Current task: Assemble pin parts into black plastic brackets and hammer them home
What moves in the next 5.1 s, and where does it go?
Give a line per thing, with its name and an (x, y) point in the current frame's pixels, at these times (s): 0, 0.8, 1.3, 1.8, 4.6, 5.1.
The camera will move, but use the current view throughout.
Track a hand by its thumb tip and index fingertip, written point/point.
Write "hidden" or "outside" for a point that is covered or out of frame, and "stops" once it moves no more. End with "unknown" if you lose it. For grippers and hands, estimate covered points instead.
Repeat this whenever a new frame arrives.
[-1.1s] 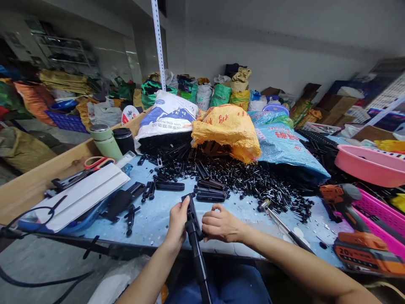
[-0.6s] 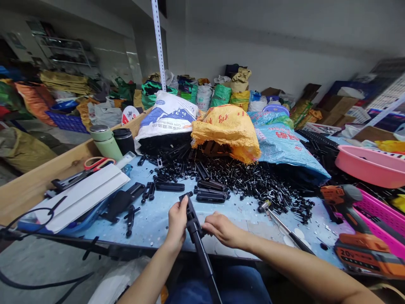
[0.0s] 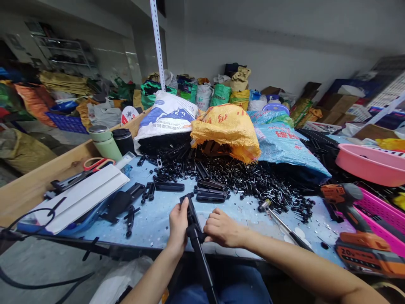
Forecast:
black hinged plastic bracket assembly: (195, 236) (221, 228) (225, 232) (224, 232) (208, 251) (208, 254)
small hammer with black grip: (285, 226) (285, 226) (280, 218) (275, 221) (286, 222) (286, 222)
left hand: (188, 197)/(187, 209) (205, 227)/(202, 222) (202, 233)/(216, 224) (215, 224)/(211, 221) (187, 263)/(183, 272) (177, 254)/(161, 267)
right hand: (203, 242)/(206, 236) (246, 211)/(253, 219) (276, 222)/(277, 235) (262, 218)/(266, 220) (231, 296)/(218, 272) (232, 286)/(228, 267)

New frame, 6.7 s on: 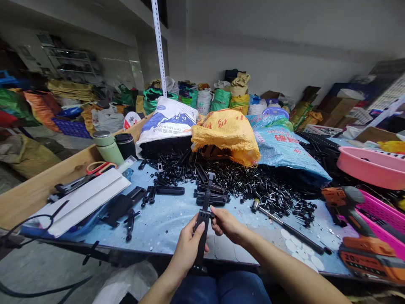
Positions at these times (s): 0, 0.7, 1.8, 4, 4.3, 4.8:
black plastic bracket body: (201, 173) (201, 173) hidden (202, 173) (201, 166) (226, 193)
right hand: (212, 205)/(213, 221) (209, 217)/(210, 218) (206, 205)/(209, 218) (203, 182)/(203, 178) (201, 173)/(202, 166) (223, 200)/(220, 190)

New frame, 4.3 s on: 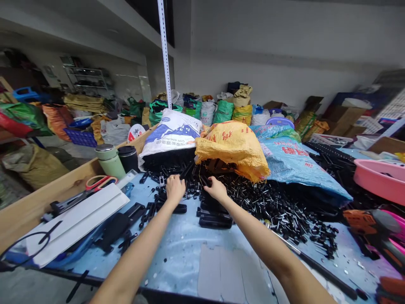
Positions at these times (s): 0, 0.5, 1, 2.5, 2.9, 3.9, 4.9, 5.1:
black plastic bracket body: (206, 181) (234, 216) (234, 247) (239, 269) (229, 258) (228, 259) (243, 254) (241, 253)
short black ball-end link: hidden (180, 168) (216, 251) (217, 249) (220, 291) (241, 275) (232, 270) (230, 269)
long black plastic bracket arm: hidden hidden hidden hidden hidden (282, 284) (294, 281) (294, 281)
left hand: (181, 181)/(180, 176) (179, 171)/(178, 167) (217, 250)/(217, 236) (226, 259)/(240, 256) (217, 256)/(228, 248) (253, 295)/(242, 258) (250, 229)/(247, 231) (230, 239)/(223, 247)
right hand: (206, 188)/(207, 180) (231, 222)/(227, 210) (233, 247)/(226, 231) (292, 188)/(295, 187) unknown

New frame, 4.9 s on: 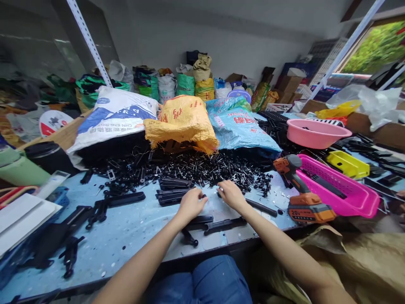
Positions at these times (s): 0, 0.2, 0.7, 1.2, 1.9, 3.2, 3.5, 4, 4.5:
black plastic bracket body: (199, 220) (195, 221) (196, 221) (194, 223) (195, 224) (198, 227) (197, 225) (186, 238) (205, 279)
short black ball-end link: (189, 236) (187, 236) (188, 236) (188, 236) (188, 235) (206, 231) (202, 236) (192, 246) hidden
long black plastic bracket arm: (225, 225) (225, 225) (225, 225) (225, 225) (225, 225) (225, 223) (219, 224) (208, 243) hidden
left hand: (204, 198)/(202, 201) (181, 213)/(177, 222) (181, 218)/(174, 224) (181, 223)/(174, 221) (188, 236)/(188, 242) (209, 234)/(206, 220) (199, 230)/(198, 224) (187, 229)/(180, 237) (193, 281)/(202, 253)
right hand: (218, 190)/(218, 188) (211, 186)/(209, 186) (215, 211)/(212, 209) unknown

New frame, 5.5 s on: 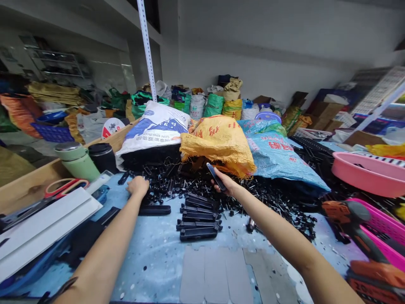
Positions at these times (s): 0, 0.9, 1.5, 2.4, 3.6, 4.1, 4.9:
black plastic bracket body: (216, 177) (243, 268) (241, 267) (241, 262) hidden hidden (217, 260)
short black ball-end link: hidden (215, 258) (220, 252) (228, 254) hidden hidden (238, 275)
light blue woven sack: (282, 155) (282, 155) (282, 155) (282, 155) (273, 131) (276, 154) (276, 154)
right hand: (215, 168)/(209, 176) (236, 255)/(228, 235) (223, 276)/(214, 249) (234, 263)/(227, 231) (291, 103)/(287, 111) unknown

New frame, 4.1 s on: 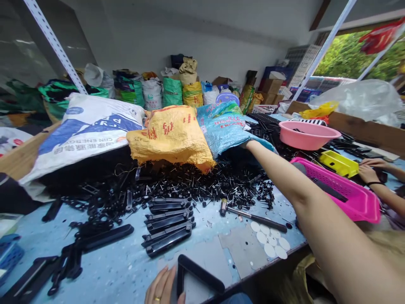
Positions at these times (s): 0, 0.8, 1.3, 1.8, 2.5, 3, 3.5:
black plastic bracket body: hidden (192, 265) (192, 268) (189, 272) (201, 261) (201, 260) (202, 257)
short black ball-end link: hidden (215, 269) (212, 276) (206, 274) (189, 289) (190, 286) (191, 283)
long black plastic bracket arm: hidden (236, 263) (235, 272) (229, 269) (238, 269) stops

